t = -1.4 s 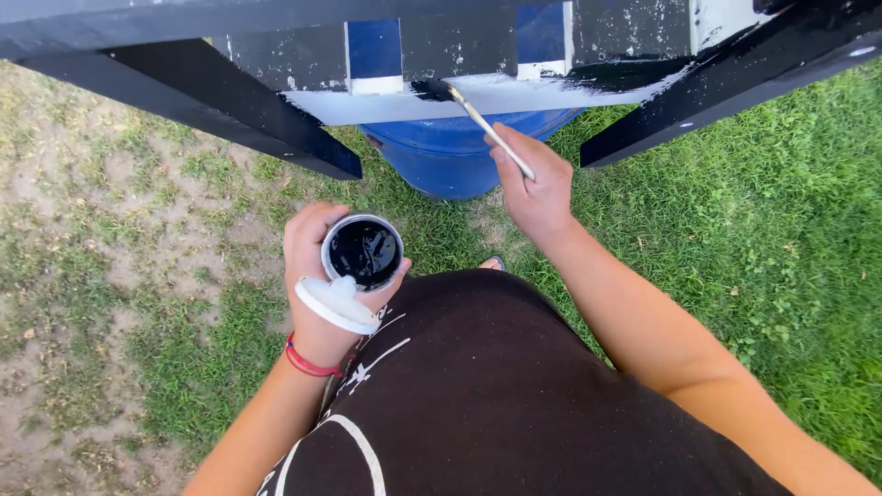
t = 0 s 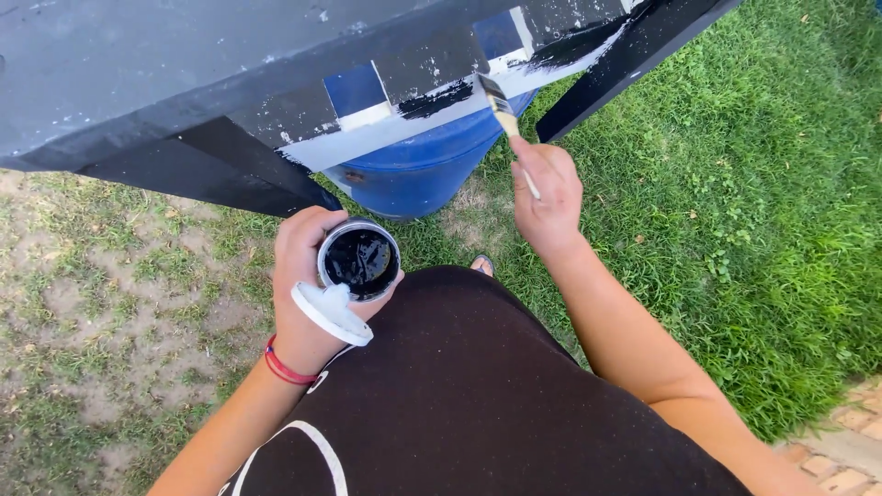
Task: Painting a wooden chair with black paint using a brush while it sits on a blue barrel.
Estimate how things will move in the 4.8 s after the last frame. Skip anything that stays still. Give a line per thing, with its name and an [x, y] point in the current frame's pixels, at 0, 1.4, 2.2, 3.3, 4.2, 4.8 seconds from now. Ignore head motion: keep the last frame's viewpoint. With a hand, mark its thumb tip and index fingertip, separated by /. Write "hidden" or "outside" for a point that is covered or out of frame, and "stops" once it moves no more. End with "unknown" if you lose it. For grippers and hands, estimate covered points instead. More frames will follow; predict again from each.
flat paintbrush with wooden handle: [509, 127] [518, 88] [495, 142] [475, 139] [429, 155] [458, 193]
jar of black paint with white flip lid: [358, 260] [358, 253] [348, 259] [344, 267] [321, 286] [278, 314]
left hand: [396, 272]/[342, 216] [395, 272]/[341, 207] [390, 270]/[331, 213] [385, 275]/[326, 220] [366, 293]/[301, 247] [329, 314]/[255, 273]
right hand: [518, 163]/[514, 139] [551, 116]/[525, 99] [508, 165]/[500, 155] [491, 173]/[486, 153] [448, 188]/[439, 165] [497, 202]/[477, 185]

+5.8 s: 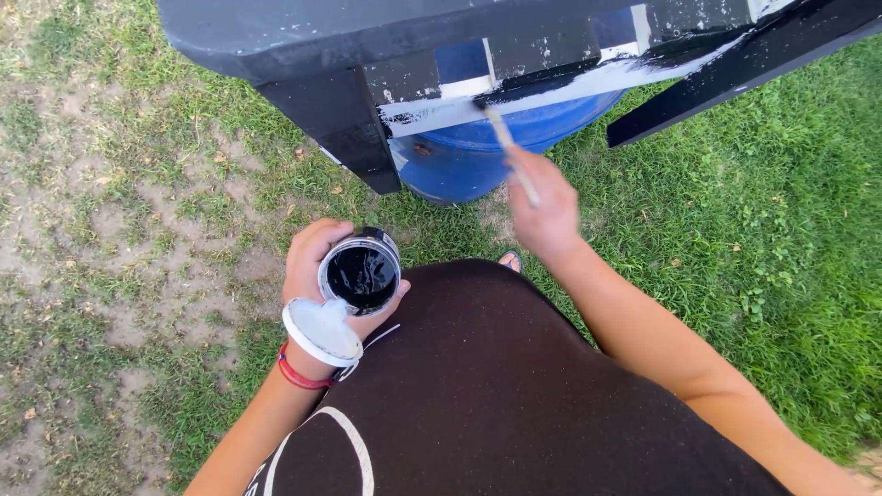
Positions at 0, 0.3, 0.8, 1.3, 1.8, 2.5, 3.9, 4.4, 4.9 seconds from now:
flat paintbrush with wooden handle: [506, 142] [530, 148] [524, 145] [419, 183] [565, 150] [664, 127] [698, 134] [660, 129] [633, 125]
jar of black paint with white flip lid: [360, 273] [352, 276] [346, 282] [352, 285] [370, 275] [411, 259] [464, 253] stops
left hand: [403, 282]/[347, 230] [397, 286]/[340, 232] [392, 290]/[337, 241] [398, 293]/[341, 241] [415, 283]/[361, 232] [451, 276]/[413, 216] [497, 275]/[473, 208] stops
right hand: [515, 176]/[509, 152] [530, 184]/[529, 151] [530, 178]/[527, 145] [435, 206]/[420, 176] [551, 178]/[563, 147] [659, 154]/[673, 129] [690, 153]/[706, 130] [659, 161]/[667, 131] [634, 155]/[632, 131]

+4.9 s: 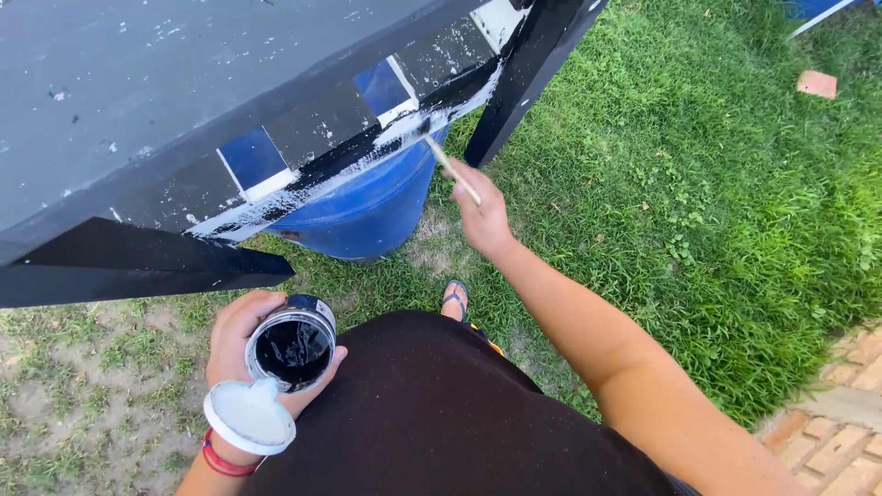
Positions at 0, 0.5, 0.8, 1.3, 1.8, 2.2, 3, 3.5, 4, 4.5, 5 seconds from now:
flat paintbrush with wooden handle: [445, 161] [454, 154] [463, 150] [391, 198] [431, 133] [416, 138] [409, 85] [406, 90] [415, 110] [403, 87] [415, 92]
jar of black paint with white flip lid: [292, 344] [285, 347] [281, 351] [284, 350] [272, 351] [262, 350] [269, 350] [262, 355] [254, 359] [250, 362] [300, 338]
left hand: [338, 351]/[283, 301] [332, 353]/[274, 306] [327, 357]/[268, 308] [329, 360]/[269, 311] [317, 360]/[255, 309] [308, 358]/[248, 308] [313, 360]/[256, 309] [307, 363]/[247, 316] [298, 368]/[237, 320] [296, 375]/[233, 323] [345, 345]/[283, 298]
right hand: [457, 186]/[448, 166] [456, 186]/[462, 156] [467, 179]/[473, 148] [408, 219]/[397, 204] [442, 142]/[445, 137] [423, 138]/[426, 159] [426, 78]/[427, 111] [416, 70]/[428, 102] [420, 94]/[421, 117] [426, 92]/[432, 105] [427, 76]/[417, 77]

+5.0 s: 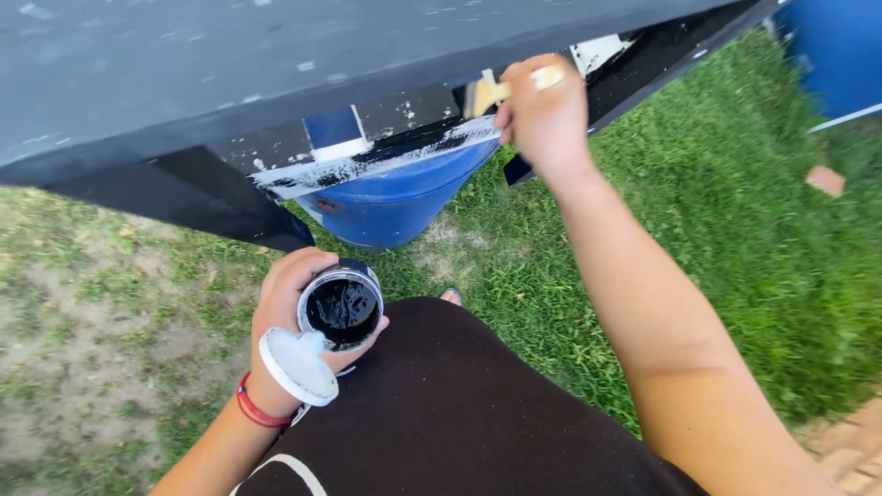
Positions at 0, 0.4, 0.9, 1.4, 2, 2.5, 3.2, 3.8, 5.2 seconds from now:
flat paintbrush with wooden handle: [500, 91] [507, 89] [520, 111] [543, 111] [523, 165] [362, 139] [351, 161] [339, 184] [338, 171]
jar of black paint with white flip lid: [340, 306] [434, 287] [476, 286] [460, 270] [324, 293] [206, 339] [92, 350] [65, 344] [47, 360]
left hand: [380, 322]/[333, 262] [475, 294]/[424, 242] [510, 273]/[452, 236] [500, 267]/[441, 227] [371, 296]/[313, 248] [256, 358]/[198, 293] [150, 365]/[80, 304] [123, 361]/[54, 299] [108, 376]/[39, 317]
right hand: [516, 78]/[506, 78] [509, 65]/[503, 78] [521, 85]/[514, 110] [548, 91]/[549, 116] [541, 167]/[527, 161] [395, 156]/[364, 134] [381, 152]/[343, 140] [343, 175]/[333, 180] [333, 176]/[321, 197]

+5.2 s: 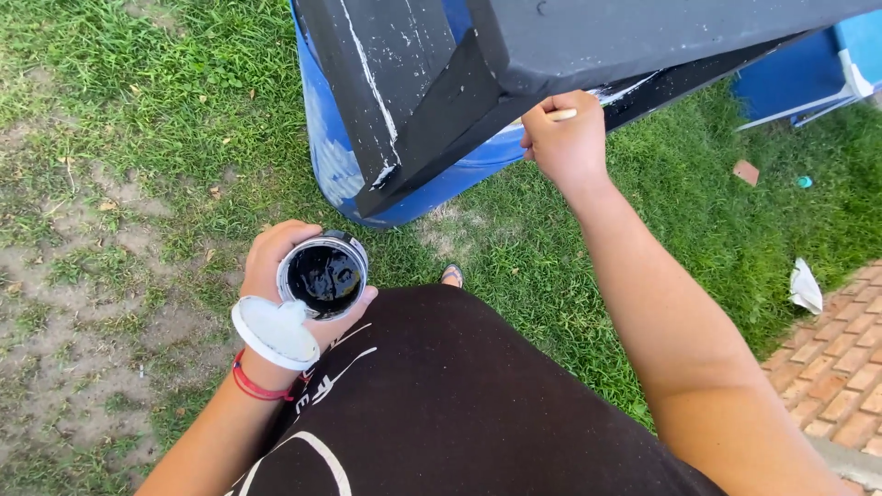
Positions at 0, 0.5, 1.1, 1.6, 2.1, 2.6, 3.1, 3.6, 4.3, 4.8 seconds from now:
flat paintbrush with wooden handle: [544, 117] [557, 96] [550, 101] [544, 114] [538, 126] [561, 119] [551, 187] [558, 141] [575, 135] [662, 182]
jar of black paint with white flip lid: [322, 276] [321, 280] [311, 281] [294, 284] [318, 286] [342, 289] [402, 275] [518, 244] [565, 238] [574, 208]
left hand: [369, 291]/[317, 235] [366, 297]/[316, 241] [358, 299]/[307, 242] [343, 300]/[285, 244] [362, 301]/[310, 243] [383, 308]/[338, 246] [439, 292]/[402, 235] [544, 259]/[515, 207] [584, 250]/[563, 200] [588, 225]/[578, 172]
right hand: [533, 122]/[524, 140] [536, 111]/[532, 123] [551, 106]/[546, 129] [545, 78]/[528, 77] [520, 128]/[530, 160] [557, 119]/[551, 124] [573, 208]/[559, 185] [570, 164]/[568, 150] [580, 162]/[578, 140] [675, 203]/[679, 184]

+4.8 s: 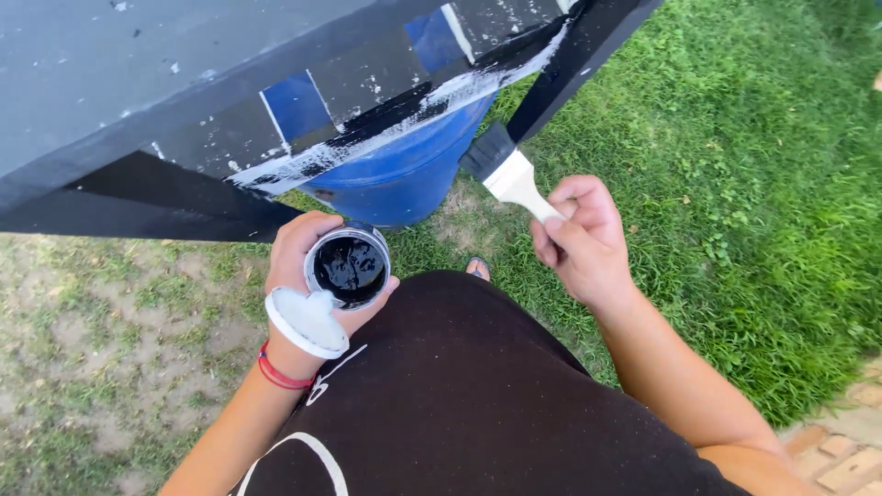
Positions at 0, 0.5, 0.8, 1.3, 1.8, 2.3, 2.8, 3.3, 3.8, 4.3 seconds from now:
flat paintbrush with wooden handle: [526, 196] [616, 312] [491, 315] [429, 278] [497, 285] [514, 170] [499, 121] [463, 141] [496, 122] [441, 156]
jar of black paint with white flip lid: [347, 265] [388, 245] [384, 246] [383, 248] [382, 241] [352, 255] [340, 269] [320, 282] stops
left hand: [389, 277]/[337, 223] [407, 264]/[372, 199] [395, 239]/[363, 196] [399, 243]/[358, 199] [391, 240]/[358, 195] [383, 267]/[337, 215] [380, 281]/[324, 231] [363, 290]/[302, 245] [360, 290]/[297, 244] [362, 287]/[297, 240]
right hand: [548, 222]/[550, 195] [715, 392]/[684, 346] [508, 375]/[512, 337] [435, 309]/[438, 277] [532, 321]/[534, 287] [535, 194]/[531, 171] [515, 145]/[513, 124] [474, 173]/[472, 148] [503, 150]/[499, 129] [463, 179]/[455, 158]

